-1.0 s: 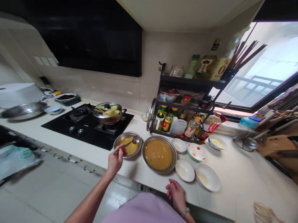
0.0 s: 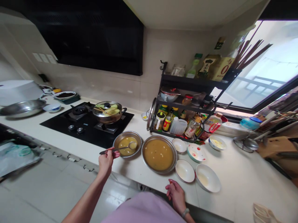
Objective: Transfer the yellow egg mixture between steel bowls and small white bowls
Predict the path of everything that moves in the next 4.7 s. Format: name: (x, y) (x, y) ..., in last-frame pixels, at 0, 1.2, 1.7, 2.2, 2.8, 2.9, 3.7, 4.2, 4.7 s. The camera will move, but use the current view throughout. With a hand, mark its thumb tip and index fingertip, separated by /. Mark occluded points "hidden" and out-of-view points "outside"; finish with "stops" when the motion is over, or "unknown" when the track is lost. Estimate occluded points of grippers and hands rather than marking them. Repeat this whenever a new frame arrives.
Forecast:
long-handled steel ladle: (120, 149) (124, 145) (121, 150) (119, 149) (136, 149) (139, 151) (120, 150) stops
left hand: (111, 150)/(114, 148) (121, 148)/(123, 146) (113, 151)/(117, 149) (110, 149)/(113, 148) (129, 149)/(132, 148) (134, 152)/(137, 150) (118, 152)/(120, 149) (110, 151)/(113, 150) (110, 150)/(113, 149)

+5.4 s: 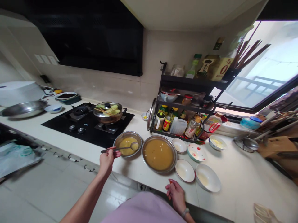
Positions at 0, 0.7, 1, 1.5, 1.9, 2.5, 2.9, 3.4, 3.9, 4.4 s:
long-handled steel ladle: (121, 148) (141, 151) (129, 145) (122, 149) (119, 144) (128, 140) (140, 147) (131, 148) (134, 148) (134, 149)
left hand: (112, 148)/(116, 148) (136, 154)/(139, 152) (124, 148)/(127, 146) (116, 149)/(118, 148) (111, 144)/(114, 143) (121, 138)/(125, 139) (137, 153)/(142, 153) (127, 159)/(133, 159) (108, 146)/(109, 150) (114, 141)/(112, 145)
right hand: (169, 180)/(169, 180) (169, 180)/(169, 180) (169, 179)/(168, 178) (168, 180)/(166, 178) (168, 179)/(167, 177) (167, 178)/(167, 178) (162, 174)/(162, 170) (132, 156)/(127, 150) (134, 148)/(132, 148) (137, 150)/(134, 149)

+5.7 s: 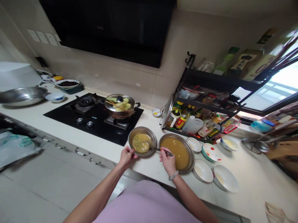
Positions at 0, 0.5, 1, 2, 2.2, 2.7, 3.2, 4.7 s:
long-handled steel ladle: (156, 149) (162, 147) (166, 148) (181, 153) (167, 151) (160, 153) (165, 152) (161, 154)
left hand: (136, 149)/(131, 150) (136, 150)/(131, 153) (141, 155)/(138, 159) (143, 155)/(138, 150) (142, 154)/(137, 149) (140, 153)/(134, 145) stops
right hand: (162, 149)/(160, 149) (168, 147)/(168, 147) (174, 147)/(173, 148) (186, 162)/(184, 158) (174, 156)/(172, 153) (164, 153)/(163, 152) (172, 152)/(171, 152) (166, 155)/(164, 154)

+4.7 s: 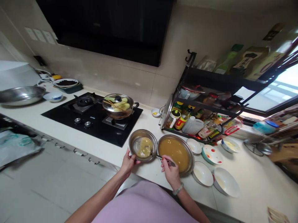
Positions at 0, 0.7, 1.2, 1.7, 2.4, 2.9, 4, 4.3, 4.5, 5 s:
long-handled steel ladle: (159, 157) (170, 153) (185, 156) (158, 153) (167, 155) (188, 159) (163, 156) (177, 156) (186, 159) (169, 159)
right hand: (164, 158)/(162, 157) (179, 154)/(179, 154) (190, 167)/(188, 163) (162, 160)/(158, 157) (176, 156)/(176, 155) (194, 165)/(192, 162) (171, 156)/(171, 156) (185, 159)/(185, 158) (194, 162)/(194, 161) (175, 167)/(171, 161)

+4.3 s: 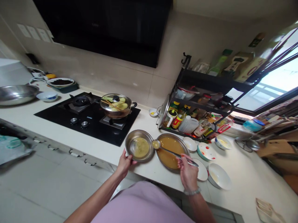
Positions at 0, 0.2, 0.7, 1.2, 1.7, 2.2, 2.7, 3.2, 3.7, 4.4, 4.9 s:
long-handled steel ladle: (174, 153) (182, 155) (166, 155) (156, 153) (156, 154) (161, 153) (181, 154) (182, 156) (155, 154) (165, 152) (182, 155)
right hand: (182, 155)/(182, 155) (190, 157)/(190, 157) (172, 162)/(168, 158) (160, 159)/(156, 156) (161, 159)/(157, 156) (168, 154)/(167, 154) (189, 156)/(189, 156) (186, 168)/(183, 163) (159, 157)/(156, 156) (173, 152)/(173, 152) (188, 163)/(185, 160)

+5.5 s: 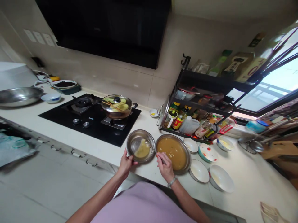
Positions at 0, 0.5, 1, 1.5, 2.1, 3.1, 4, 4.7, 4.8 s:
long-handled steel ladle: (155, 152) (163, 151) (184, 156) (160, 151) (160, 152) (168, 152) (166, 153) (180, 156) (178, 157)
right hand: (159, 156)/(156, 154) (171, 152)/(171, 152) (189, 161)/(188, 158) (167, 159)/(163, 156) (167, 151)/(168, 152) (175, 161)/(172, 157) (175, 154)/(175, 154) (184, 167)/(181, 163) (182, 165)/(179, 161)

